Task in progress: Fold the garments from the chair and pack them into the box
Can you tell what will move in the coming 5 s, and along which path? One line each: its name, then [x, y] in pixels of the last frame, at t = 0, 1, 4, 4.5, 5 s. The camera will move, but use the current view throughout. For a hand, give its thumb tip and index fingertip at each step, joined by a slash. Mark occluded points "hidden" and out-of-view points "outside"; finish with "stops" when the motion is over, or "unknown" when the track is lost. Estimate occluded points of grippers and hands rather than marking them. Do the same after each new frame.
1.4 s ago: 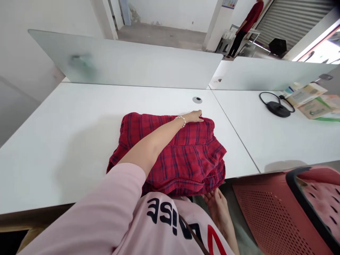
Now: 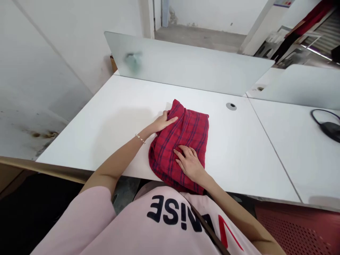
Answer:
left hand: [177, 118]/[171, 114] [173, 101]/[171, 103] [187, 162]/[189, 161] [182, 156]/[183, 155] [188, 156]/[189, 155]
right hand: [177, 158]/[174, 150] [206, 117]/[208, 120] unknown

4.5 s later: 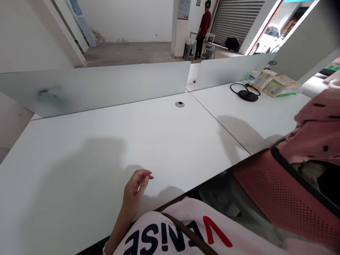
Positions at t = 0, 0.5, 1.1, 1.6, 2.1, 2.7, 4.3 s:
pink sweater with black dashes: hidden [201, 129] [174, 139] [175, 141] [172, 156] [177, 158] [176, 132]
left hand: [148, 176]/[150, 173] [153, 174]/[155, 171] [158, 171]/[157, 164] [155, 168]/[159, 161] [120, 166]/[120, 161] [156, 180]/[163, 176] [78, 126]/[71, 134]

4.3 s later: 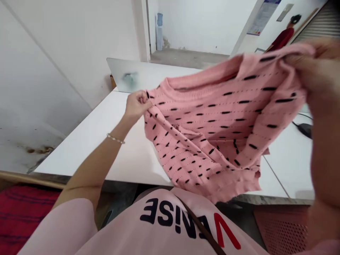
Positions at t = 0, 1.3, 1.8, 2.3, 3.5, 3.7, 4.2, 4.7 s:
pink sweater with black dashes: [212, 131] [190, 134] [183, 146] [185, 147] [190, 147] [190, 149] [192, 149] [190, 149]
left hand: [150, 101]/[145, 104] [142, 43]/[142, 47] [177, 125]/[176, 121] [171, 149]/[175, 140] [196, 186]/[201, 173] [197, 186]/[203, 173] [198, 187]/[206, 173] [187, 141]/[191, 137]

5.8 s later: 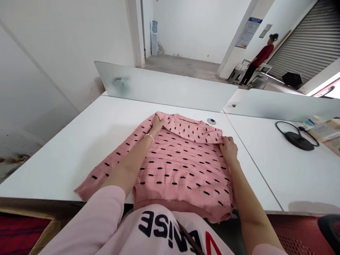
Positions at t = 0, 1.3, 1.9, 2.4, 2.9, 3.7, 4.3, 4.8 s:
left hand: [163, 120]/[164, 118] [159, 126]/[159, 119] [146, 127]/[148, 123] [111, 153]/[108, 157] [172, 143]/[173, 133] [149, 111]/[149, 114] [164, 121]/[163, 117] [162, 123]/[159, 115]
right hand: [222, 142]/[222, 138] [219, 135]/[221, 130] [202, 132]/[203, 126] [195, 135]/[194, 131] [182, 144]/[175, 138] [209, 144]/[211, 149] [212, 130]/[213, 126] [205, 129]/[205, 124]

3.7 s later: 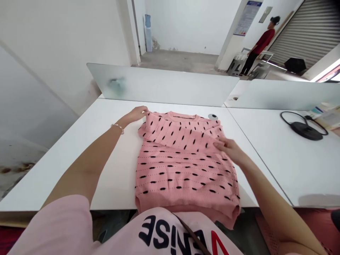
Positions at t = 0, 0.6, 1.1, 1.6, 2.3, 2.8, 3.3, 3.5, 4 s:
pink sweater with black dashes: [185, 163] [185, 162] [186, 163] [186, 159] [190, 153] [188, 160] [188, 158] [187, 160] [186, 157]
left hand: [148, 111]/[147, 115] [164, 121]/[162, 116] [162, 122]/[158, 115] [161, 114]/[157, 110] [151, 129]/[151, 131] [150, 167]/[157, 164] [173, 162]/[178, 152] [160, 157]/[163, 148] [148, 153]/[140, 147]
right hand: [213, 142]/[215, 147] [214, 126]/[215, 122] [207, 126]/[207, 120] [211, 119]/[214, 117] [237, 140]/[237, 139] [225, 166]/[218, 158] [200, 158]/[196, 150] [224, 162]/[223, 155] [234, 161]/[232, 160]

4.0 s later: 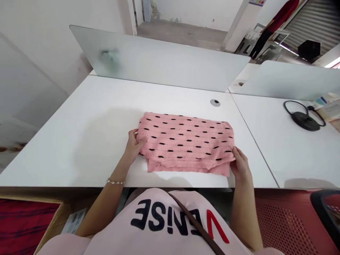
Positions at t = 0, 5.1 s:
left hand: [147, 137]/[139, 130] [181, 159]/[181, 157]

